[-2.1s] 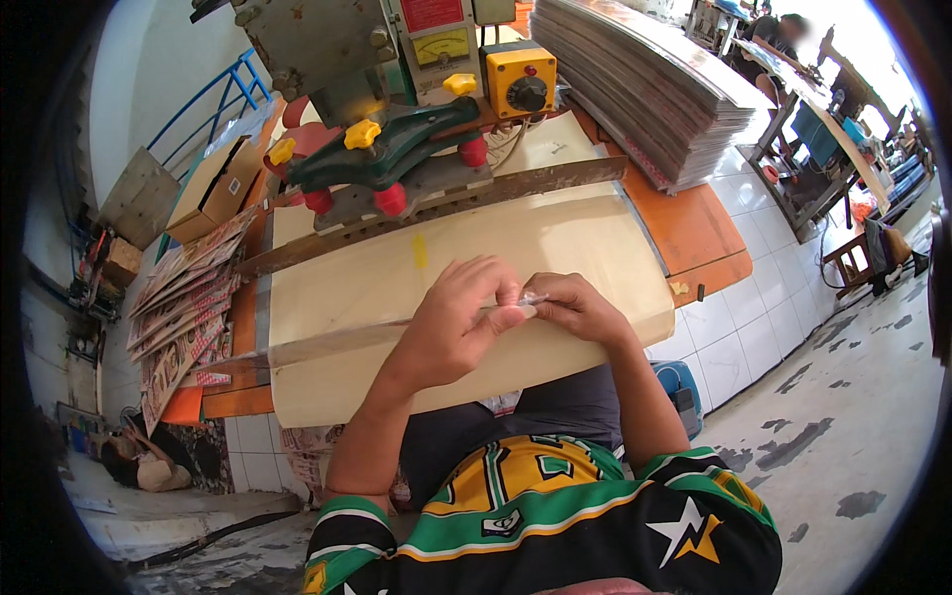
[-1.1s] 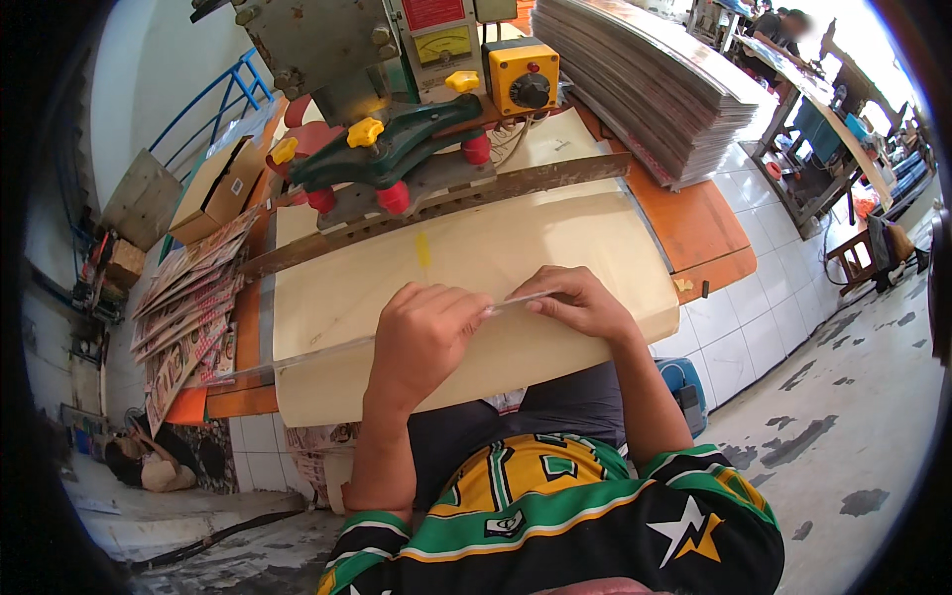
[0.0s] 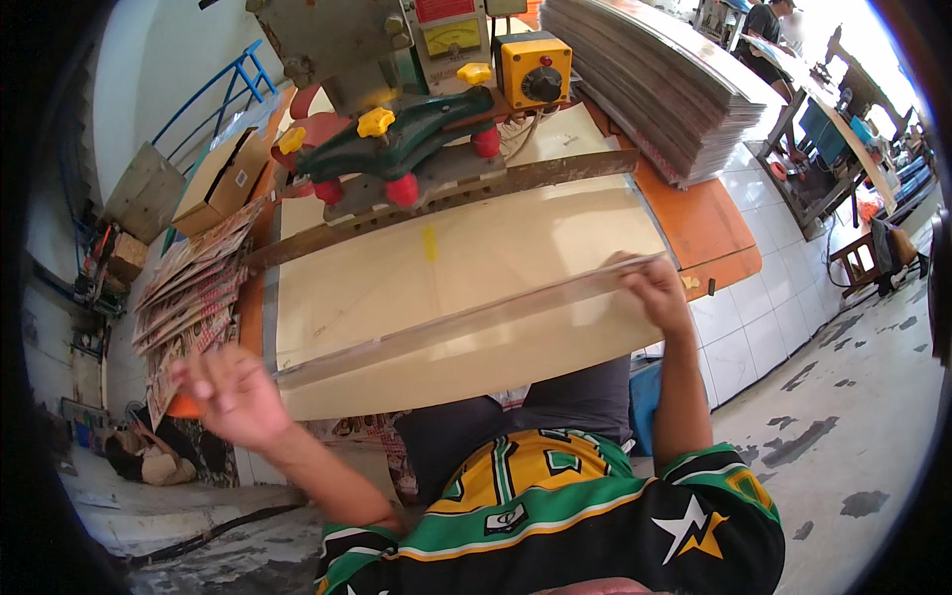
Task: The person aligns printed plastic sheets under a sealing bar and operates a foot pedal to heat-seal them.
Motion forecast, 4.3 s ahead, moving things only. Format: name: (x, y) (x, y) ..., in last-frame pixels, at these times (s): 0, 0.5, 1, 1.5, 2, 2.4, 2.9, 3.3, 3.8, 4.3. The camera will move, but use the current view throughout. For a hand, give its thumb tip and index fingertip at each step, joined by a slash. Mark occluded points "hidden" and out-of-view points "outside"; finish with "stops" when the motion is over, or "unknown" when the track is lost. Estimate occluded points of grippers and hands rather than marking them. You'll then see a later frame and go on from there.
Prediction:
printed Mahsuri plastic sheet: (461, 324) (522, 392) (508, 421) (503, 420) (476, 417) (454, 349) (464, 371) (460, 355) (442, 395) (441, 399)
thin clear plastic strip: (263, 413) (212, 440) (317, 482) (308, 484) hidden hidden hidden hidden hidden hidden
left hand: (180, 374)/(178, 369) (129, 434)/(131, 439) (107, 474)/(116, 479) (123, 487)/(129, 487) (185, 461)/(203, 454) (270, 399)/(280, 353) (331, 394)/(330, 390) (319, 375)/(327, 373) (223, 409)/(242, 395) (181, 427)/(185, 424)
right hand: (624, 279)/(616, 277) (831, 256)/(817, 256) (637, 397)/(603, 370) (572, 409)/(558, 398) (622, 388)/(621, 377) (664, 337)/(664, 327) (662, 329)/(657, 322) (653, 323)/(649, 318) (618, 372)/(616, 366) (666, 349)/(672, 342)

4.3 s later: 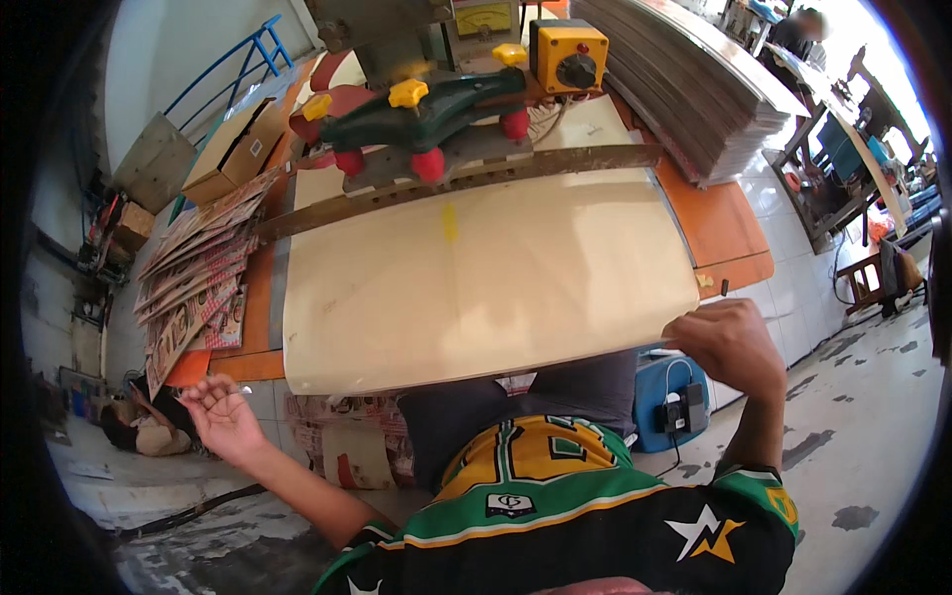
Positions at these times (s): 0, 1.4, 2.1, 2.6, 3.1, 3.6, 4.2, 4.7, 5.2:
printed Mahsuri plastic sheet: (454, 381) (595, 248) (441, 315) (314, 317) (184, 228) (206, 226) stops
left hand: (179, 401)/(183, 398) (424, 411)/(425, 380) (520, 413)/(525, 386) (380, 379)/(388, 368) (157, 261)/(164, 262) (177, 252)/(183, 253) (196, 269)/(202, 263) (268, 336)/(283, 333) (362, 353)/(378, 346)
right hand: (679, 344)/(685, 338) (717, 304)/(718, 299) (585, 340)/(589, 332) (596, 291)/(590, 273) (606, 281)/(602, 267) (612, 284)/(605, 273) (633, 272)/(627, 260) (802, 124)/(782, 129) (779, 110)/(775, 114)

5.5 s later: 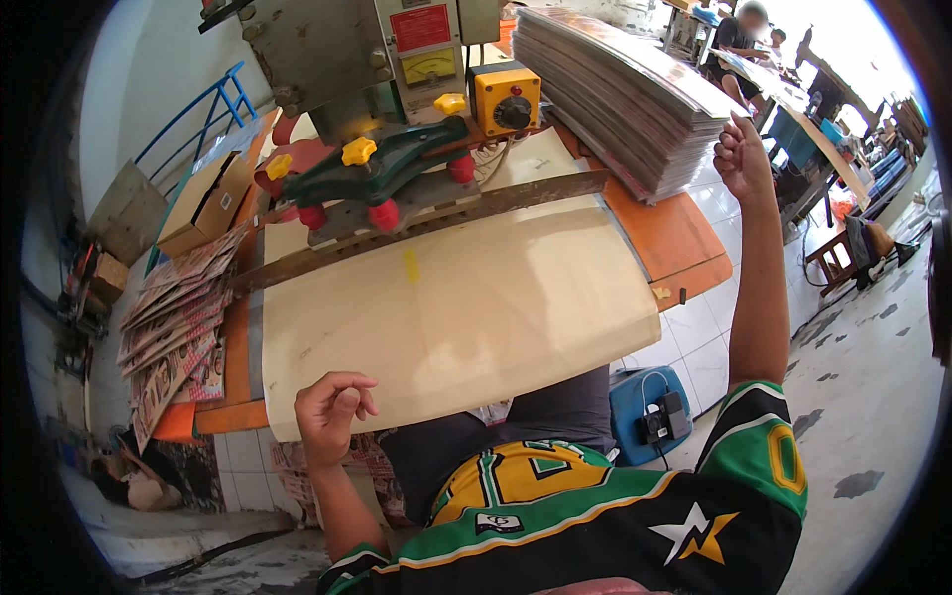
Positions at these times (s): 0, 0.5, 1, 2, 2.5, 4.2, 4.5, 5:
printed Mahsuri plastic sheet: (643, 55) (651, 50) (676, 71) (666, 80) (683, 93) (436, 205) (447, 320) (453, 339)
left hand: (351, 392)/(368, 385) (331, 402)/(350, 396) (326, 408)/(345, 401) outside/(557, 559) outside/(716, 581) (292, 421)/(261, 382) (271, 415)/(243, 390) (252, 388)/(248, 366)
right hand: (733, 113)/(726, 125) (721, 90)/(718, 98) (758, 134)/(761, 149) (757, 170)/(748, 164) (763, 208)/(751, 198) (665, 291)/(659, 266) (609, 306)/(608, 286) (608, 301)/(605, 289)

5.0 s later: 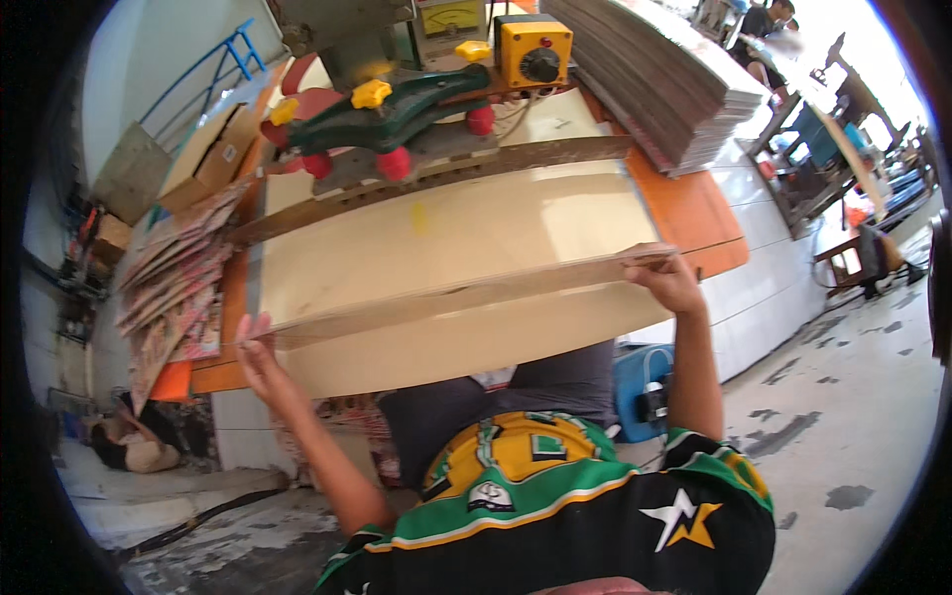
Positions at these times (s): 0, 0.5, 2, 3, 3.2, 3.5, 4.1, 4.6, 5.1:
printed Mahsuri plastic sheet: (461, 297) (449, 279) (466, 287) (480, 325) (473, 326) (480, 327) (465, 298) (463, 273) (455, 247)
left hand: (248, 341)/(245, 317) (220, 337)/(227, 330) (240, 342)/(240, 338) (221, 331)/(237, 335) (218, 333)/(234, 342) (233, 330)/(245, 340) (227, 327)/(229, 325) (268, 330)/(265, 330) (279, 284)/(276, 265)
right hand: (625, 273)/(623, 260) (653, 232)/(647, 212) (643, 252)/(636, 235) (637, 230)/(618, 225) (627, 229)/(610, 229) (631, 236)/(617, 239) (646, 236)/(637, 231) (634, 250)/(629, 250) (608, 214)/(606, 201)

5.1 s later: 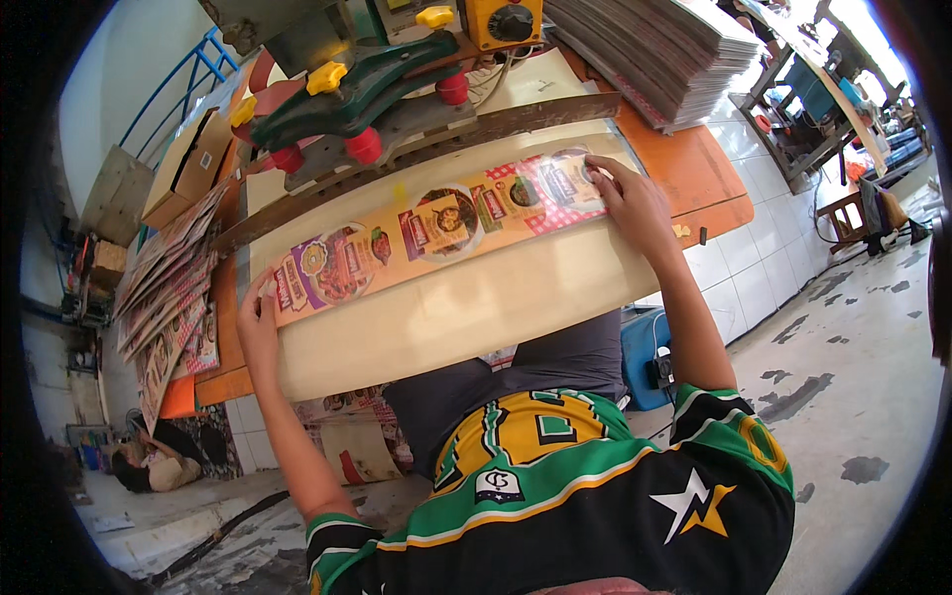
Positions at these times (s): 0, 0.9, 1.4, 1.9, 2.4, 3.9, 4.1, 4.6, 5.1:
printed Mahsuri plastic sheet: (439, 228) (431, 206) stops
left hand: (267, 290)/(263, 271) (270, 261)/(268, 255) (270, 261)/(269, 255) (271, 257)/(271, 254) (271, 255)/(270, 251) (270, 259)/(269, 253) (271, 257)/(271, 253) (266, 265)/(266, 261) (271, 282)/(271, 276)
right hand: (598, 175)/(595, 162) (586, 157)/(584, 150) (587, 154)/(585, 145) (586, 153)/(585, 144) (591, 156)/(589, 145) stops

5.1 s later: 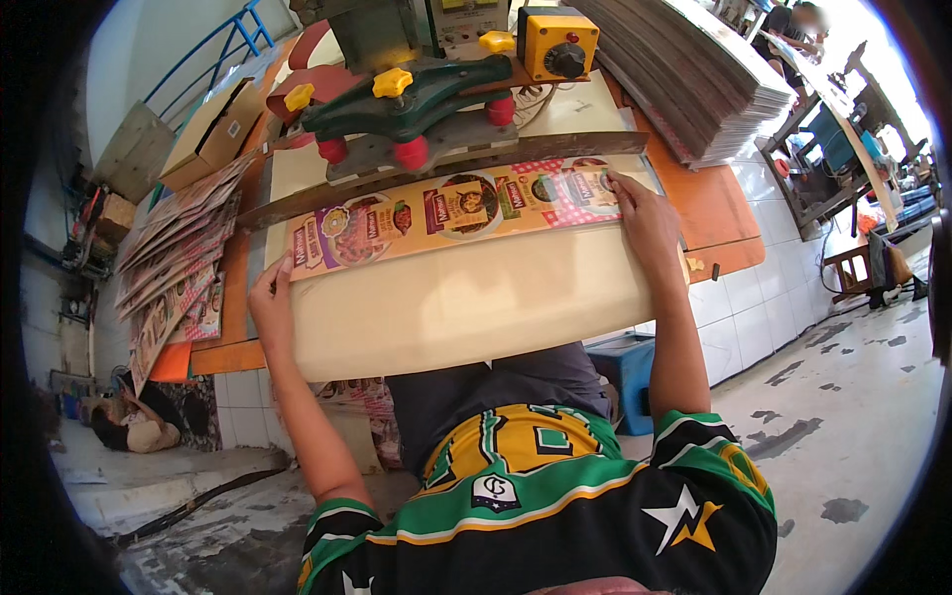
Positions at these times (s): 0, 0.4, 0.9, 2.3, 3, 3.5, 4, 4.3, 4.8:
left hand: (287, 261)/(286, 255) (287, 260)/(286, 254) (286, 260)/(286, 254) (288, 260)/(288, 253) (287, 260)/(286, 254) (288, 259)/(286, 254) (290, 253)/(286, 241) (292, 240)/(288, 227) (290, 243)/(288, 225)

